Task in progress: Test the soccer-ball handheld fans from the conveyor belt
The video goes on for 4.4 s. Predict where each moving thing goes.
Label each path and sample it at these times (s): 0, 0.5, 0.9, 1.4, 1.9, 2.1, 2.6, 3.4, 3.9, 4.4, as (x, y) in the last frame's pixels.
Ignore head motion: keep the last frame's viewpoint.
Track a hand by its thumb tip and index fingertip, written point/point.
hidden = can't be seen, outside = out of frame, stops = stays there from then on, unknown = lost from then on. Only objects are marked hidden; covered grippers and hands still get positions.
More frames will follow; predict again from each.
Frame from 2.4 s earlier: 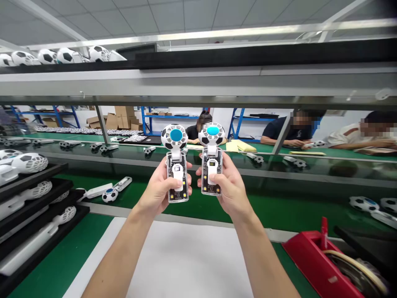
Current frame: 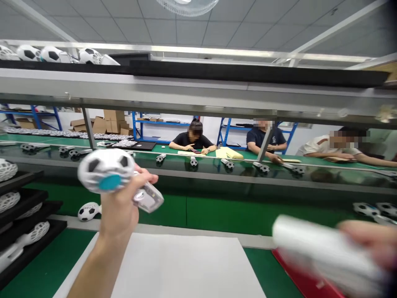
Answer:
soccer-ball handheld fan: hidden (279, 204) (201, 187) (197, 200) (203, 204) (205, 197) stops
soccer-ball handheld fan: (121, 180) (138, 202) (171, 195) (177, 202) (248, 221) stops
soccer-ball handheld fan: (108, 201) (108, 201) (108, 201) (108, 201) (161, 203) (166, 200) (177, 194) (201, 181) (214, 177) (218, 173)
soccer-ball handheld fan: (91, 212) (91, 212) (91, 212) (91, 212) (91, 212) (91, 212) (91, 212) (155, 202) (165, 198) (163, 167)
left hand: (145, 169)/(138, 171) (161, 182)/(158, 184) (171, 187)/(174, 185) (178, 200)/(173, 195) (164, 215)/(162, 198) (167, 196)/(166, 191) (162, 180)/(164, 170) (155, 200)/(152, 191) (162, 199)/(163, 198) (157, 175)/(169, 163)

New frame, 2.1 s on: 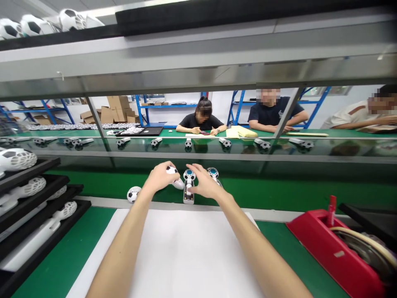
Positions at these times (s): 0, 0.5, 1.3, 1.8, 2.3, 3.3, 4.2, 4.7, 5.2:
soccer-ball handheld fan: (174, 177) (183, 168) (213, 148) (232, 136) hidden hidden hidden hidden (216, 176)
soccer-ball handheld fan: (135, 195) (135, 195) (166, 182) (175, 177) (168, 140) (173, 142) (173, 143) (154, 155) (110, 164)
left hand: (177, 177)/(176, 172) (170, 160)/(172, 152) (166, 181)/(163, 173) (173, 179)/(174, 179) (164, 154)/(176, 142) (189, 172)/(187, 150) (192, 164)/(189, 149) (177, 150)/(169, 153) (148, 145)/(138, 154)
right hand: (192, 189)/(188, 166) (196, 188)/(193, 182) (218, 157)/(210, 154) (223, 157)/(216, 151) (232, 159)/(219, 141) (212, 169)/(214, 129) (213, 164)/(212, 134) (226, 155)/(228, 154) unknown

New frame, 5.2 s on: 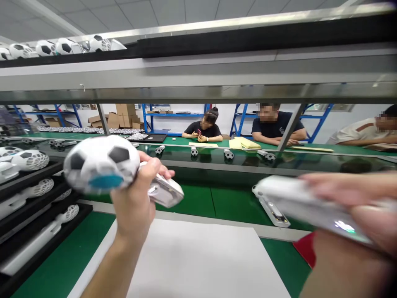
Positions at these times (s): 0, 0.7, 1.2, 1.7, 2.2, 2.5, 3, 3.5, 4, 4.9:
soccer-ball handheld fan: (222, 188) (211, 194) (228, 198) stops
soccer-ball handheld fan: (124, 172) (180, 170) (182, 169) (187, 163) (184, 164) (181, 164) (181, 165) (184, 167) (184, 168) (193, 165)
left hand: (158, 156)/(148, 163) (183, 162)/(183, 163) (185, 160)/(186, 159) (190, 161)/(193, 156) (182, 158)/(188, 159) (178, 158)/(185, 160) (179, 156)/(186, 157) (181, 158)/(189, 159) (183, 159)/(189, 160) (185, 165)/(199, 157)

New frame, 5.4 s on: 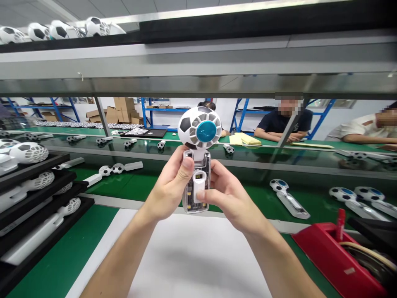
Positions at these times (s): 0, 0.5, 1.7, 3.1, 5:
soccer-ball handheld fan: (198, 159) (190, 161) outside (222, 58) hidden
soccer-ball handheld fan: (127, 168) (127, 168) (127, 168) (127, 168) (173, 171)
soccer-ball handheld fan: (96, 176) (96, 176) (96, 176) (96, 176) (146, 179)
left hand: (191, 155)/(205, 147) (178, 145)/(194, 146) (150, 140)/(165, 151) (168, 148)/(174, 157) (150, 173)/(151, 177)
right hand: (195, 192)/(196, 171) (191, 185)/(188, 167) outside (212, 56)/(220, 57) (177, 173)/(177, 168)

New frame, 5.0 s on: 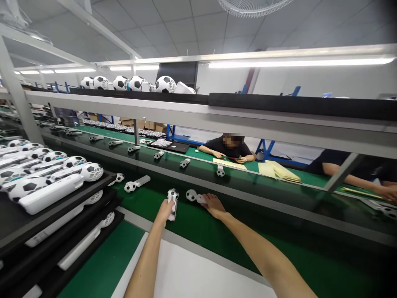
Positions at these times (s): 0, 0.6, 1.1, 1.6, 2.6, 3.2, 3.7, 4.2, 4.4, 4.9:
soccer-ball handheld fan: (197, 198) (246, 201) (265, 211) (264, 211) (269, 211) (292, 220) (270, 219) (255, 218) (246, 217) (243, 234)
soccer-ball handheld fan: (172, 204) (251, 194) (359, 220) (281, 209) (258, 209) (252, 213) (251, 209) (239, 215) (236, 217) (329, 247)
left hand: (177, 198)/(176, 201) (208, 201)/(204, 183) (243, 232)/(235, 205) (244, 236)/(239, 206) (238, 228)/(238, 206) (234, 211)/(231, 206) (215, 206)/(208, 206) unknown
right hand: (202, 202)/(202, 196) (248, 209)/(237, 196) (265, 230)/(265, 199) (266, 231)/(260, 199) (271, 228)/(266, 198) (290, 217)/(276, 212) unknown

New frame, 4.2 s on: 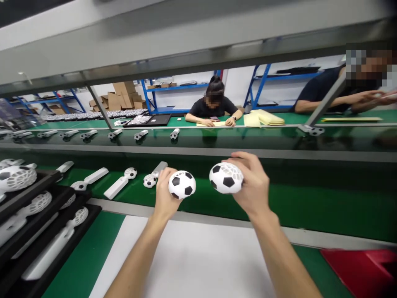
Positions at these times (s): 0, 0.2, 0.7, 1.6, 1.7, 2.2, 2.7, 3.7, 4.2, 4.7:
soccer-ball handheld fan: (226, 178) (222, 177) (224, 191) (236, 195) (236, 195) hidden hidden hidden hidden hidden
soccer-ball handheld fan: (178, 191) (186, 190) (297, 201) stops
soccer-ball handheld fan: (155, 175) (155, 175) (155, 175) (174, 182) (182, 184) (218, 169) (250, 164) (252, 163) (232, 165) (215, 170)
soccer-ball handheld fan: (120, 183) (120, 183) (120, 183) (120, 183) (127, 190) (154, 177) (163, 170) (179, 172) hidden hidden
right hand: (230, 173)/(224, 167) (219, 177)/(220, 170) (225, 189)/(224, 191) (186, 190)/(184, 184) (193, 183)/(191, 178) (223, 179)/(218, 165) (234, 187)/(224, 159) (236, 184)/(231, 159) (225, 188)/(230, 152) (218, 189)/(219, 155)

